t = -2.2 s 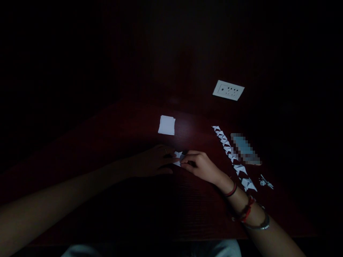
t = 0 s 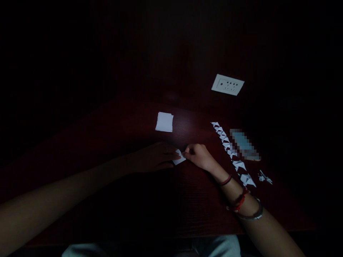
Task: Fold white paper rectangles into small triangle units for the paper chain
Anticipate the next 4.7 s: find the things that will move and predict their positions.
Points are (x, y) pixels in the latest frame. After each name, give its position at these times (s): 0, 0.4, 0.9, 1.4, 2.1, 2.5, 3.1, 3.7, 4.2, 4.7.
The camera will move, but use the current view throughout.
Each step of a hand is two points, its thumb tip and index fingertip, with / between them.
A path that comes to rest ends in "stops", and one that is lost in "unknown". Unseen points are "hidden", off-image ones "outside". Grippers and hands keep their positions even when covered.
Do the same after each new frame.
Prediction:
right hand: (185, 154)/(185, 157) (184, 153)/(185, 156) (183, 152)/(185, 156) (190, 158)/(186, 161) (192, 159)/(185, 160) (191, 158)/(181, 155) (192, 158)/(180, 156) (184, 160)/(183, 158) (184, 158)/(182, 159) (184, 160)/(183, 164)

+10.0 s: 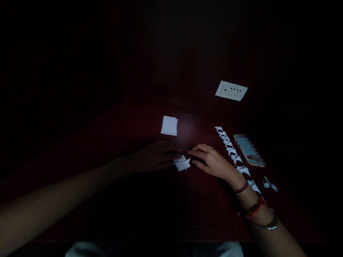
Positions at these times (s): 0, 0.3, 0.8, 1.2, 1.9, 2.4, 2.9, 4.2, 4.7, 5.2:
left hand: (173, 163)/(182, 158) (173, 167)/(181, 161) (174, 165)/(179, 166) (174, 158)/(178, 156) (176, 169)/(183, 165) (176, 166)/(182, 162) (173, 171)/(181, 167) (171, 168)/(177, 166) (172, 172)/(177, 170) (175, 176)/(181, 169)
right hand: (193, 162)/(186, 153) (190, 173)/(183, 163) (190, 168)/(186, 164) (189, 170)/(183, 159) (192, 160)/(188, 153) (192, 169)/(186, 165) (193, 168)/(188, 170) (196, 169)/(184, 171) (195, 170)/(185, 171) (191, 172)/(184, 158)

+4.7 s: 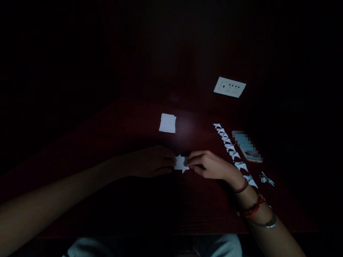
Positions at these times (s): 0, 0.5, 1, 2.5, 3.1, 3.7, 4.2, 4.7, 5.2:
left hand: (171, 170)/(176, 168) (174, 174)/(180, 167) (175, 171)/(180, 165) (177, 166)/(178, 167) (178, 167)/(178, 169) (178, 166)/(178, 169) (177, 165)/(178, 162) (177, 166)/(179, 158) (174, 165)/(178, 156)
right hand: (194, 167)/(184, 169) (190, 169)/(183, 156) (186, 171)/(182, 168) (183, 165)/(179, 169) (183, 168)/(182, 171) (185, 166)/(182, 170) (182, 166)/(183, 169) (186, 171)/(182, 176) (195, 174)/(181, 175)

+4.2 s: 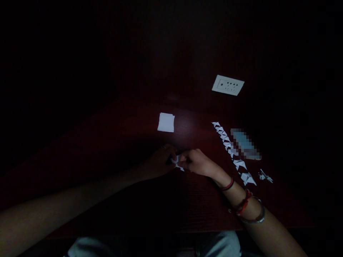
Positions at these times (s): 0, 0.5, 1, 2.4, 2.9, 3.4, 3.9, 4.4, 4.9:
left hand: (175, 163)/(177, 161) (176, 164)/(177, 156) (173, 163)/(176, 155) (166, 167)/(177, 165) (169, 164)/(177, 165) (168, 164)/(176, 165) (168, 164)/(176, 165) (169, 166)/(179, 165) (169, 166)/(178, 166)
right hand: (181, 164)/(181, 167) (184, 169)/(180, 174) (193, 172)/(179, 173) (189, 167)/(177, 167) stops

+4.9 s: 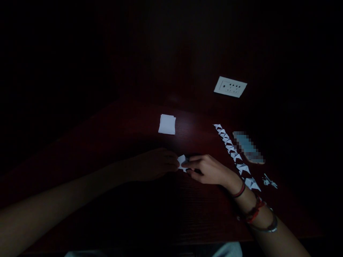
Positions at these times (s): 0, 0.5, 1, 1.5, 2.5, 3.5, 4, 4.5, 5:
left hand: (170, 171)/(180, 171) (171, 171)/(180, 172) (168, 167)/(180, 171) (163, 163)/(179, 167) (169, 165)/(183, 164) stops
right hand: (191, 172)/(181, 170) (192, 172)/(185, 174) (193, 172)/(185, 175) (195, 165)/(186, 160) (188, 171)/(184, 166) (185, 159)/(184, 161) (189, 167)/(185, 164) (188, 160)/(187, 162) (187, 158)/(187, 161)

